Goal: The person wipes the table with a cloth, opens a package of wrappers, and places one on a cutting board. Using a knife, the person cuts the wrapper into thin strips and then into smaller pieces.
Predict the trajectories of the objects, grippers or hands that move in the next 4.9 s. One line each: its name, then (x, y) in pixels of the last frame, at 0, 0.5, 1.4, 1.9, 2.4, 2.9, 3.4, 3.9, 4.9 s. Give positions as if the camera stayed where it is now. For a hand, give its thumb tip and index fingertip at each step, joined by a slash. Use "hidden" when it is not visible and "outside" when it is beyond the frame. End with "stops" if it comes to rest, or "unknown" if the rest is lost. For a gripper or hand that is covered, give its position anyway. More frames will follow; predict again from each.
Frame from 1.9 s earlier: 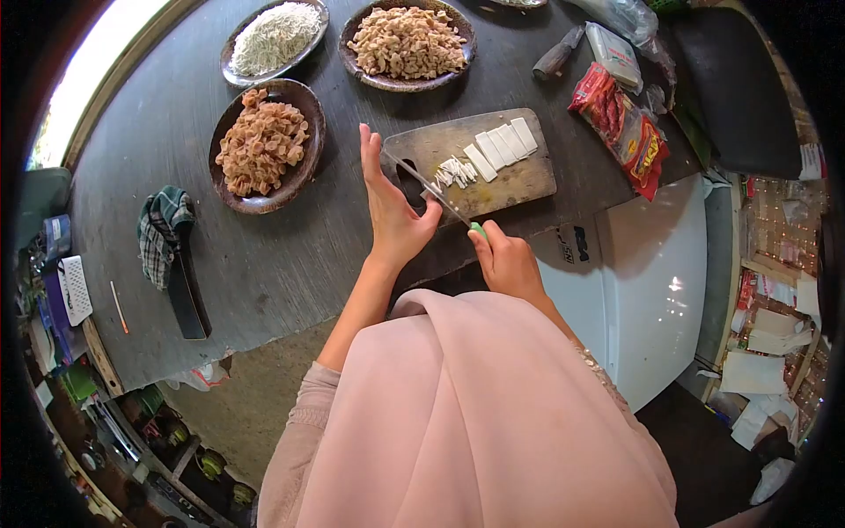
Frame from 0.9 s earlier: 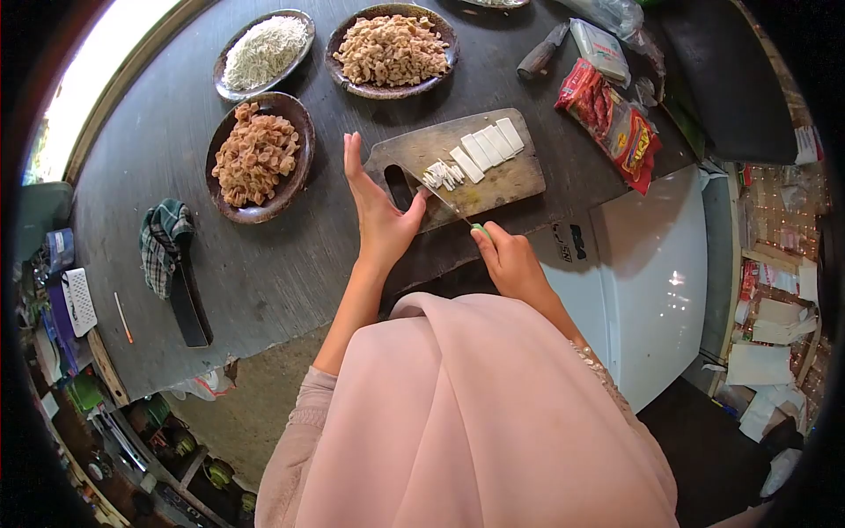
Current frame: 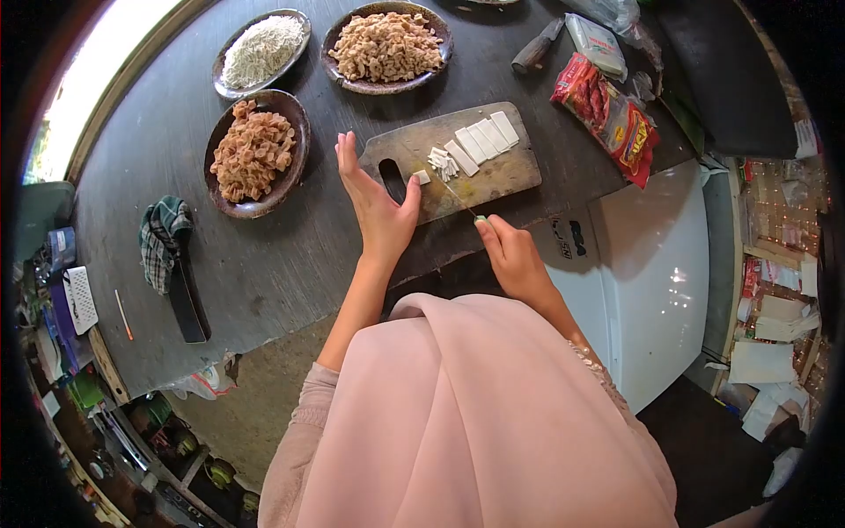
green-handled knife: (452, 191) (451, 192) (440, 183) (437, 193) (435, 184) (435, 191) (436, 193) (465, 175) (526, 122)
right hand: (478, 220)/(492, 240) (477, 221)/(488, 239) (464, 222)/(477, 233) (461, 225)/(475, 234) (459, 221)/(473, 230) (460, 223)/(474, 232) (460, 223)/(474, 234) (492, 222)/(496, 245) (565, 160)/(569, 186)

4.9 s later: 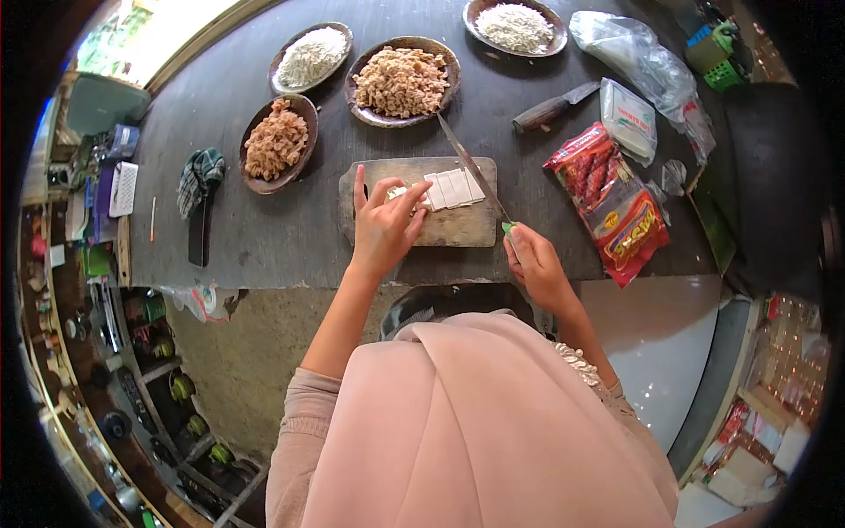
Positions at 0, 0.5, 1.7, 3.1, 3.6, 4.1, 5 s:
green-handled knife: (483, 182) (470, 158) (397, 242) (416, 206) (423, 223) (417, 229) (422, 174)
white wrapper strip: (433, 193) (425, 224) (340, 211) (391, 219) (388, 217) (384, 219) (412, 245)
left hand: (423, 209)/(430, 181) (407, 227)/(399, 208) (322, 217)/(320, 207) (377, 230)/(373, 224) (391, 221)/(386, 215) (390, 220)/(385, 214) (417, 251)/(401, 231)
right hand: (510, 230)/(512, 256) (465, 231)/(466, 229) (419, 276)/(431, 276) (441, 250)/(447, 253) (453, 256)/(457, 256) (442, 266)/(451, 264) (425, 247)/(430, 242)

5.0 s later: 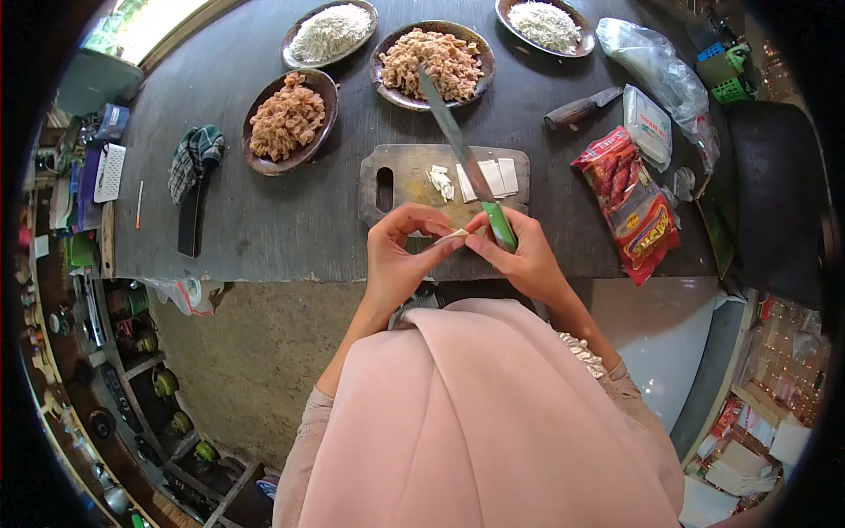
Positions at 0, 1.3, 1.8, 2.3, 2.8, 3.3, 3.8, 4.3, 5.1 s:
green-handled knife: (469, 161) (448, 204) (439, 206) (439, 209) (438, 208) (432, 206) (434, 210) (434, 212) (438, 203)
white wrapper strip: (452, 236) (409, 210) stops
left hand: (458, 243)/(443, 221) (416, 218)/(406, 188) (408, 216)/(398, 195) (409, 205)/(361, 170) (407, 206)/(364, 170) (411, 206)/(367, 171) (412, 206)/(365, 171) (390, 210)/(344, 170) (395, 215)/(359, 170)
right hand: (469, 239)/(471, 235) (479, 251)/(475, 207) (475, 258)/(463, 216) (471, 254)/(477, 254) (460, 254)/(472, 257) (455, 251)/(467, 254) (458, 253)/(470, 255) (455, 256)/(470, 259) (451, 250)/(465, 254)

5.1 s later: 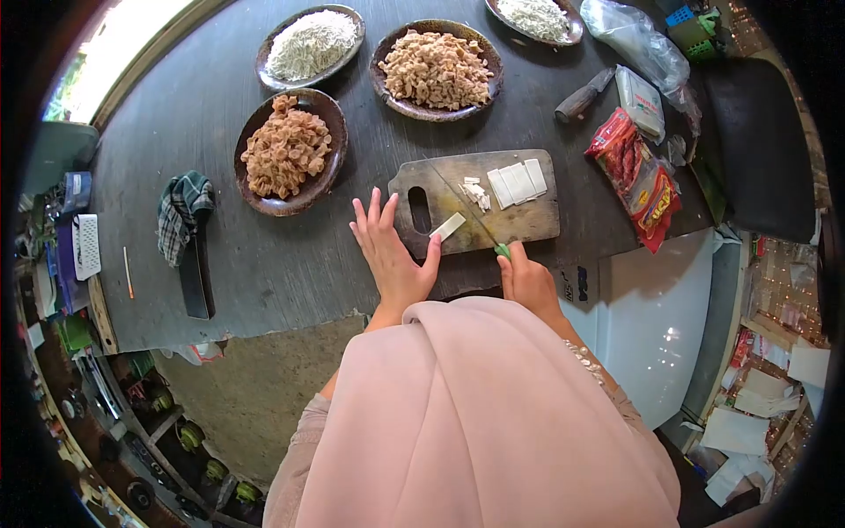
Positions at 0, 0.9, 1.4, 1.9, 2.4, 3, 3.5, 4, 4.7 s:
green-handled knife: (473, 214) (463, 223) (462, 223) (460, 223) (458, 223) (462, 215) (456, 218) (456, 227) (453, 231)
right hand: (496, 259)/(509, 260) (490, 263)/(503, 264) (488, 263)/(500, 261) (485, 264)/(497, 262) (484, 264)/(496, 262) (483, 256)/(498, 255) (480, 258)/(495, 258) (480, 267)/(496, 267) (477, 269)/(491, 268)

